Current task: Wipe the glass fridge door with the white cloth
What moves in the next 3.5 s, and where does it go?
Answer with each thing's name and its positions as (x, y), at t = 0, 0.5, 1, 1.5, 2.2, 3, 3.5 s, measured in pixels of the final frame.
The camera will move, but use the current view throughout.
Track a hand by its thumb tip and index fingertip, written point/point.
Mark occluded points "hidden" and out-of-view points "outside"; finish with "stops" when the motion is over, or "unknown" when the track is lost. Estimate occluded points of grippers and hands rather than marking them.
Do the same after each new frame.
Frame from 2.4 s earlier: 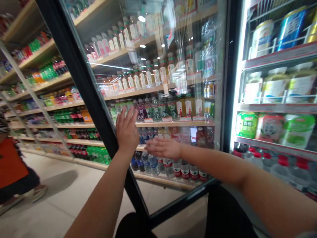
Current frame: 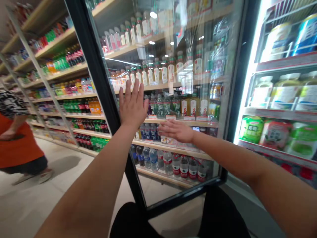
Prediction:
small crumpled white cloth: (161, 129) (169, 89) (144, 75) (159, 80) (172, 88) (206, 81) hidden
right hand: (169, 128)/(159, 130) (174, 100)/(162, 95) (155, 79)/(144, 72) (167, 87)/(155, 83) (179, 94)/(168, 90) (205, 89)/(201, 81) unknown

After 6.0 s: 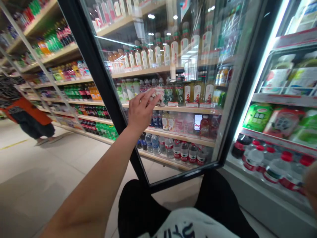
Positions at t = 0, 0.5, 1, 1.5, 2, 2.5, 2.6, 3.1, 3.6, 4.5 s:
small crumpled white cloth: (157, 96) (157, 95) (162, 100) (169, 109) (152, 105) (137, 89) (159, 108) (171, 119) (171, 118) (149, 96)
left hand: (151, 104)/(160, 96) (152, 104)/(159, 96) (160, 110)/(168, 100) (162, 111)/(175, 104) (151, 117)/(160, 105) (141, 104)/(144, 89) (157, 117)/(165, 107) (164, 122)/(176, 116) (168, 123)/(179, 116) (149, 110)/(157, 99)

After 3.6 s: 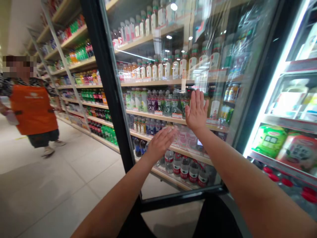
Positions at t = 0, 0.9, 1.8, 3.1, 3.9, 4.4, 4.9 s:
small crumpled white cloth: (173, 132) (153, 108) (182, 74) (178, 60) (185, 54) (182, 70) (180, 48)
left hand: (169, 136)/(181, 130) (152, 122)/(161, 111) (157, 81)/(159, 59) (160, 82)/(161, 60) (161, 78)/(161, 59) (166, 84)/(164, 59) (165, 97)/(163, 58)
right hand: (186, 106)/(192, 91) (187, 106)/(191, 92) (187, 77)/(178, 76) (178, 67)/(172, 56) (180, 62)/(178, 46) (184, 76)/(180, 60) (178, 53)/(173, 41)

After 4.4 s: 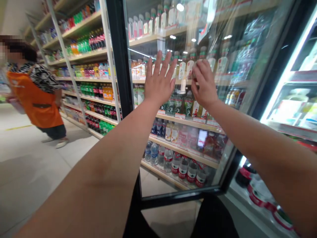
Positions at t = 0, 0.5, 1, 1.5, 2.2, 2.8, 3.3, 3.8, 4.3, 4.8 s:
small crumpled white cloth: (195, 71) (195, 51) (200, 37) (187, 63) (191, 70) (209, 60) (204, 67) (188, 56) (189, 30) (182, 61)
left hand: (179, 84)/(179, 59) (176, 96)/(179, 59) (177, 96)/(178, 61) (171, 101)/(180, 61) (173, 101)/(179, 62) (179, 89)/(180, 59) (184, 90)/(182, 57) (183, 91)/(184, 58) (183, 91)/(184, 58) (180, 85)/(185, 57)
right hand: (196, 77)/(194, 62) (193, 55)/(189, 43) (196, 43)/(196, 29) (188, 62)/(183, 53) (194, 73)/(188, 62) (204, 68)/(202, 56) (205, 71)/(202, 60) (192, 60)/(185, 47) (190, 45)/(186, 25) (188, 62)/(180, 50)

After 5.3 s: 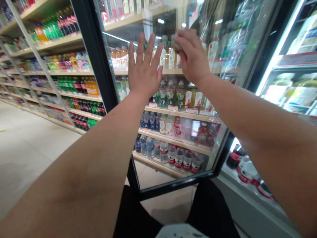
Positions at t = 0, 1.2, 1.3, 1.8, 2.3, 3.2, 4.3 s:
small crumpled white cloth: (178, 46) (190, 49) (183, 60) (172, 63) (187, 45) (167, 59) (165, 69)
left hand: (168, 68)/(169, 41) (172, 80)/(169, 39) (172, 80)/(170, 39) (169, 72)/(171, 38) (167, 81)/(164, 38) (161, 72)/(165, 46) (169, 82)/(164, 46)
right hand: (180, 52)/(172, 42) (190, 60)/(182, 45) (186, 66)/(176, 54) (176, 69)/(165, 61) (183, 56)/(182, 38) (172, 62)/(163, 51) (171, 69)/(163, 60)

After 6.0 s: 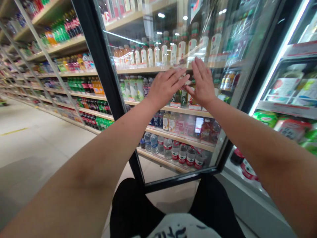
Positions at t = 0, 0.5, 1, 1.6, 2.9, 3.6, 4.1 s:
small crumpled white cloth: (179, 71) (166, 43) (177, 79) (169, 69) (172, 90) (167, 80) (175, 102)
left hand: (178, 83)/(190, 77) (169, 68)/(178, 60) (174, 87)/(181, 84) (173, 82)/(176, 79) (166, 96)/(175, 97) (167, 93)/(173, 91) (169, 103)/(175, 103)
right hand: (183, 86)/(187, 64) (189, 87)/(194, 70) (190, 88)/(194, 72) (190, 88)/(194, 71) (191, 88)/(194, 70) (191, 89)/(194, 72) (193, 68)/(201, 51)

